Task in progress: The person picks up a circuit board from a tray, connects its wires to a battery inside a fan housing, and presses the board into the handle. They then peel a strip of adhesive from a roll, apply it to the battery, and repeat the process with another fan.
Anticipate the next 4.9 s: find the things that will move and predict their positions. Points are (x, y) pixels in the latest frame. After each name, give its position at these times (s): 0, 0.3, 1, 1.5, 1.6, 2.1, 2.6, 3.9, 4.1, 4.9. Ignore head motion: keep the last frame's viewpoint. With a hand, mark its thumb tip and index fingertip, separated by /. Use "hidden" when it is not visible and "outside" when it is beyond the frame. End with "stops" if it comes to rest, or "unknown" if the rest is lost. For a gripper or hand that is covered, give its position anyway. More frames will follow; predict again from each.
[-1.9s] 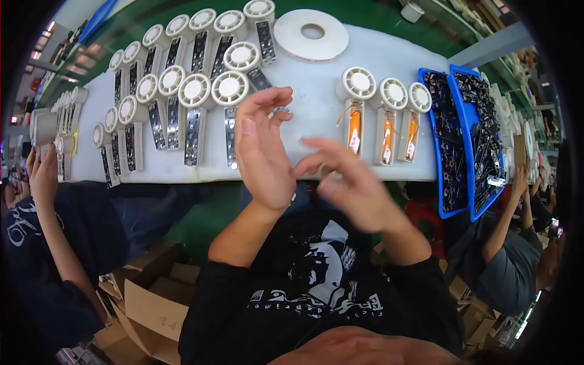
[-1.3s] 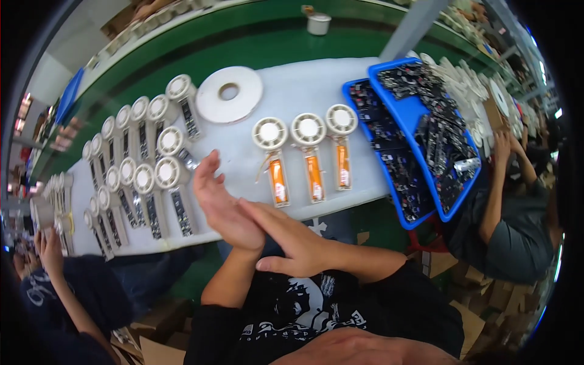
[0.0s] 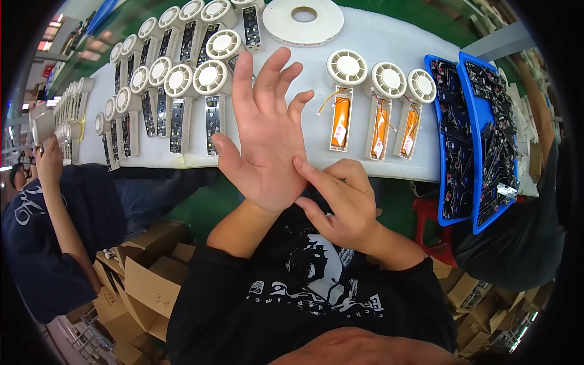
white handheld fan with orange battery: hidden hidden hidden hidden hidden hidden hidden (439, 6) (431, 12) (408, 33)
left hand: (202, 137)/(246, 50) (218, 143)/(273, 58) (269, 148)/(296, 101) (237, 109)/(273, 93) (240, 105)/(276, 91) (277, 117)/(306, 115) (300, 129)/(324, 133) (332, 175)/(343, 171) (327, 166)/(336, 161) (331, 163)/(332, 157)
right hand: (306, 198)/(305, 161) (304, 199)/(309, 173) (391, 218)/(393, 213) (404, 228)/(400, 209) (404, 230)/(398, 210) (407, 240)/(414, 247) outside (439, 13)/(442, 2) (427, 13)/(428, 3) (485, 95)/(482, 88)

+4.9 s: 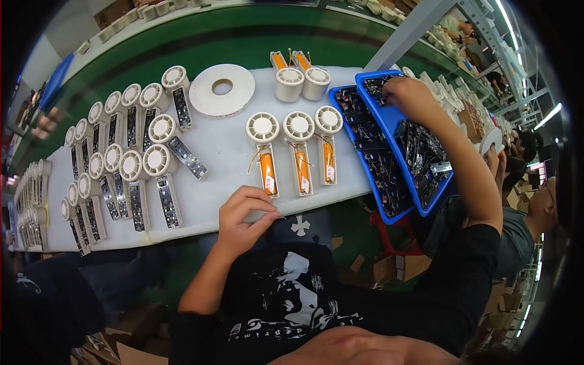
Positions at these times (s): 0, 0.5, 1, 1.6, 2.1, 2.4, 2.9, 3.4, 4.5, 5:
black circuit board: hidden (391, 180) (248, 210) (250, 181) (256, 180) (252, 180) (258, 171) (253, 174) (249, 178) (250, 180)
left hand: (271, 210)/(270, 205) (288, 223)/(291, 212) (230, 190)/(250, 178) (242, 166)/(254, 154) (258, 167)/(260, 155) (257, 168)/(262, 159) (265, 174)/(262, 157) (267, 174)/(249, 136) (249, 161)/(258, 155) (254, 164)/(258, 157)
right hand: (392, 99)/(388, 95) (413, 170)/(417, 169) (285, 186)/(274, 167) (268, 160)/(265, 154) (268, 157)/(264, 150) (268, 158)/(261, 147) (275, 158)/(265, 150) (262, 160)/(255, 152) (264, 155)/(260, 149) (264, 156)/(261, 151)

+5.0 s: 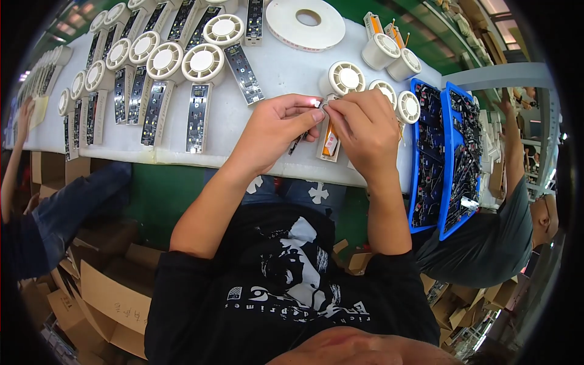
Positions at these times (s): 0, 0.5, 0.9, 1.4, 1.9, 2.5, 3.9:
white handheld fan with orange battery: (340, 104) (340, 104) (340, 104) (330, 111) (314, 122) (328, 127) (313, 119)
black circuit board: (306, 129) (304, 133) (344, 151) (354, 141) (341, 140) (330, 161) (312, 152)
left hand: (319, 113)/(322, 108) (320, 122)/(326, 115) (331, 150)/(342, 123) (343, 104)/(357, 80) (316, 124)/(334, 93) (317, 123)/(339, 90) (307, 126)/(327, 69)
right hand: (333, 110)/(336, 103) (332, 117)/(328, 103) (353, 146)/(359, 124) (351, 147)/(362, 125) (326, 146)/(342, 132) (319, 169)/(330, 148) (311, 181)/(318, 128)

